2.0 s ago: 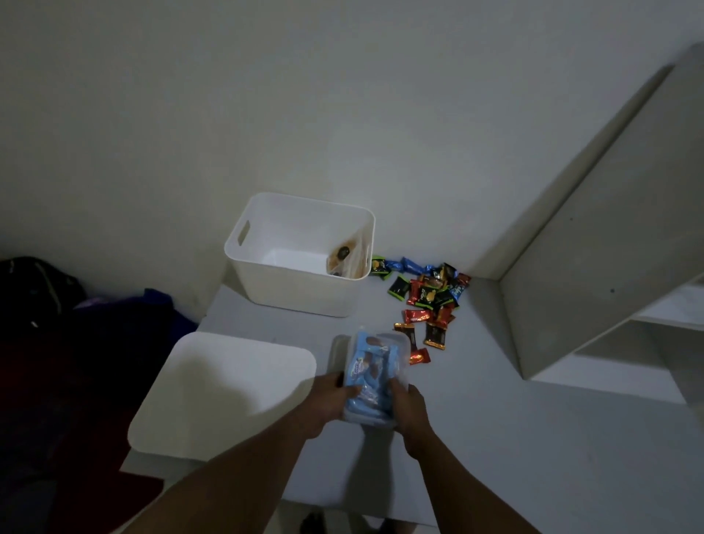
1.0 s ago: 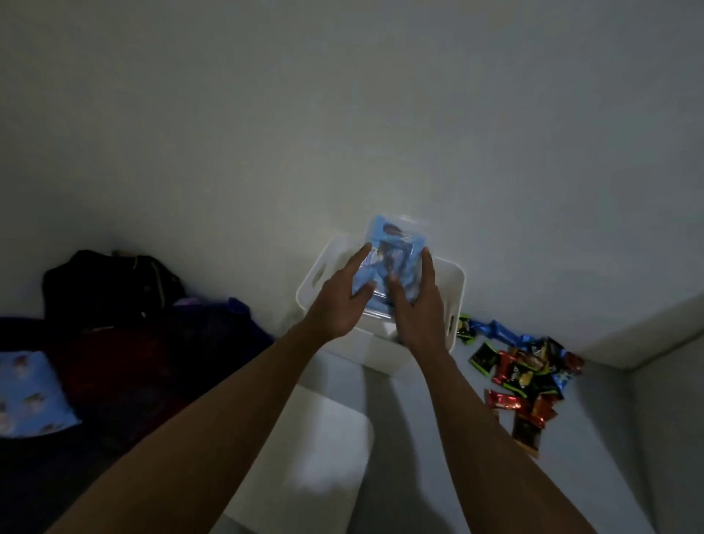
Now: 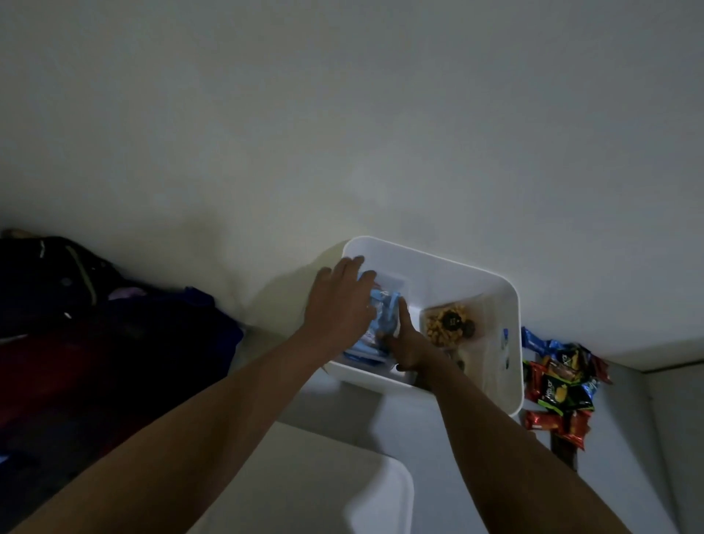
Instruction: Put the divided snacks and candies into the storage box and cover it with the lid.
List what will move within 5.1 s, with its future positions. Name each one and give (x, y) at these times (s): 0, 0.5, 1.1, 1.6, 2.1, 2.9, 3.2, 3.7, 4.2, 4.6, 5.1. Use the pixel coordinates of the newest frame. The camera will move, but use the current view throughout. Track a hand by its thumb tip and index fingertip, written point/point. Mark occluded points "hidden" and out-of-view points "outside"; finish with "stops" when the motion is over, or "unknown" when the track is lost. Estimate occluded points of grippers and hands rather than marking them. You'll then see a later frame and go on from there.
clear tub of blue snack packets: (375, 323) (366, 321) (359, 315) stops
handful of red and brown candies: (517, 464) (517, 464) (517, 464) (517, 464) (516, 463) (498, 427) (507, 393) (512, 400) (524, 407) (576, 380) (447, 331)
handful of red and black candies: (562, 429) (562, 429) (562, 429) (562, 429) (551, 425) (523, 419) (525, 421) (525, 418) (549, 428) (590, 357) (464, 298)
left hand: (370, 303)/(372, 268) (365, 302)/(357, 271) (546, 329)/(539, 286) (604, 501)/(559, 417) (562, 499)/(530, 445) (531, 433)/(513, 424) (530, 410)/(526, 390) (545, 413)/(527, 408) (556, 433)/(556, 426) (620, 421)/(624, 406) (468, 356)/(460, 356)
right hand: (383, 334)/(398, 298) (367, 332)/(398, 292) (592, 318)/(604, 300) (600, 441)/(599, 423) (568, 443)/(576, 407) (555, 425)/(548, 415) (560, 432)/(556, 420) (565, 435)/(561, 423) (592, 452)/(591, 439) (638, 395)/(645, 384) (493, 313)/(501, 326)

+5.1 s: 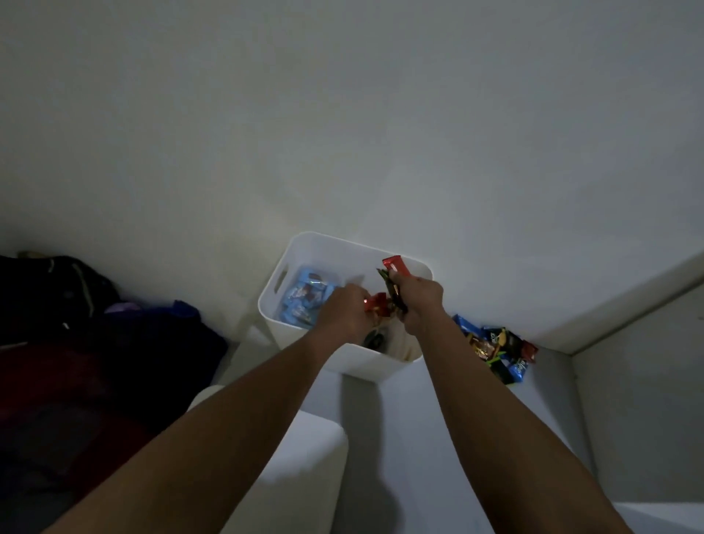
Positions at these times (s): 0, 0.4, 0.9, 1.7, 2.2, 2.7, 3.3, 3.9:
handful of red and brown candies: (375, 305) (371, 312) (362, 319) (349, 331) stops
handful of red and black candies: (394, 282) (389, 300) (377, 304) (360, 311) stops
handful of brown, blue and green candies: (475, 339) (475, 339) (475, 339) (475, 339) (458, 326) (458, 336) (457, 337) (462, 342)
handful of black, blue and red candies: (509, 352) (509, 352) (509, 352) (509, 352) (505, 350) (491, 356) stops
black and green candy packet: (479, 375) (479, 375) (479, 375) (479, 375) (479, 375) (468, 363) (475, 384) hidden
left hand: (375, 310)/(370, 312) (371, 319)/(366, 305) (381, 303)/(377, 281) (485, 365)/(468, 334) (491, 362)/(470, 324) (469, 342)/(462, 338) (483, 368)/(460, 343) (488, 379)/(474, 342)
right hand: (390, 273)/(395, 282) (402, 261)/(387, 274) (430, 268)/(418, 267) (512, 356)/(517, 348) (488, 374)/(503, 329) (482, 361)/(491, 342) stops

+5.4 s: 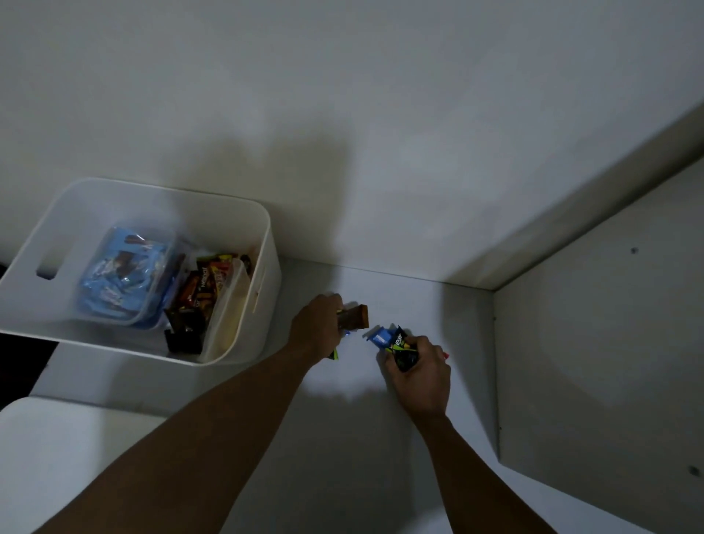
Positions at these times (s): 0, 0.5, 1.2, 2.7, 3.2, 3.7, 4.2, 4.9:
handful of brown, blue and green candies: (348, 322) (352, 345) (311, 348) (140, 296) stops
handful of black, blue and red candies: (398, 345) (414, 356) (384, 318) (173, 309) stops
black and green candy packet: (332, 353) (328, 402) (314, 397) (314, 397) (319, 384) (331, 324) (225, 268) (225, 268)
left hand: (346, 333)/(338, 315) (362, 369)/(347, 359) (308, 388)/(296, 356) (155, 321)/(153, 301) (159, 321)/(161, 304) (161, 318)/(162, 287) (151, 323)/(153, 317) (88, 292)/(87, 266)
right hand: (386, 353)/(404, 348) (399, 371)/(416, 364) (355, 333)/(373, 331) (249, 257)/(244, 268) (299, 395)/(319, 372) (290, 333)/(304, 325) (179, 250)/(195, 225) (142, 268)/(142, 250)

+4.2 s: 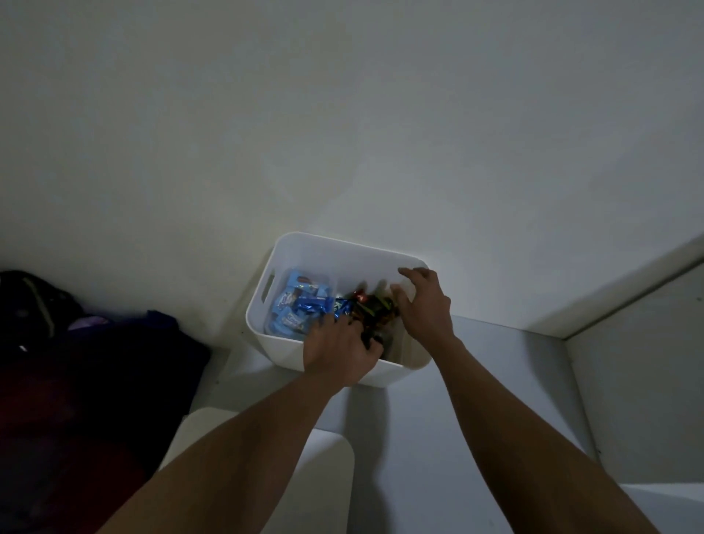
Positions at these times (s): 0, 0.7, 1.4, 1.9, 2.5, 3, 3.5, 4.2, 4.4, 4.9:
white storage box lid: (288, 479) (288, 479) (288, 479) (288, 479) (266, 489) (271, 351) (358, 228) (342, 300) stops
left hand: (374, 336)/(353, 336) (317, 313)/(296, 295) (313, 309)/(299, 291) (265, 380)/(254, 351) (210, 488)/(176, 471) (134, 355)/(145, 354) (247, 220)/(224, 190) (288, 279)/(267, 258) (292, 273)/(271, 251) (299, 274)/(270, 239)
right hand: (395, 286)/(399, 269) (346, 299)/(342, 286) (360, 307)/(361, 296) (435, 356)/(446, 344) (337, 499)/(358, 483) (369, 381)/(389, 364) (468, 254)/(497, 237) (428, 305)/(429, 294) (414, 297)/(429, 284) (402, 293)/(430, 277)

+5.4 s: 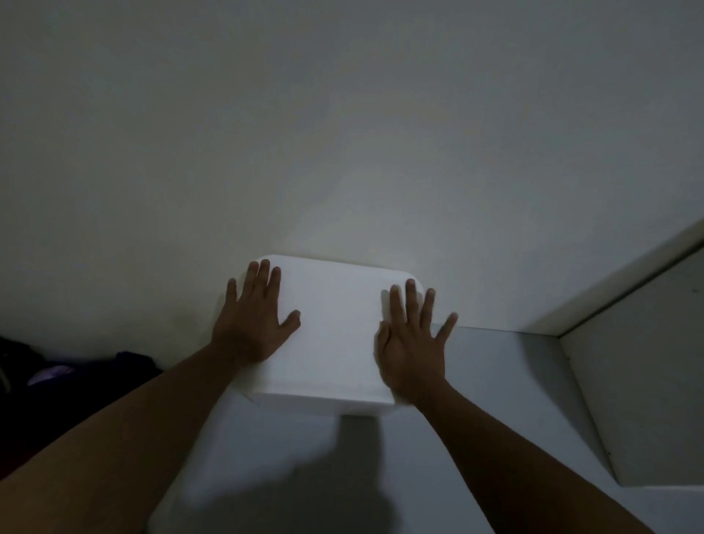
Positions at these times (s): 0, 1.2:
left hand: (296, 307)/(274, 264) (320, 342)/(304, 312)
right hand: (386, 323)/(399, 287) (352, 323)/(376, 292)

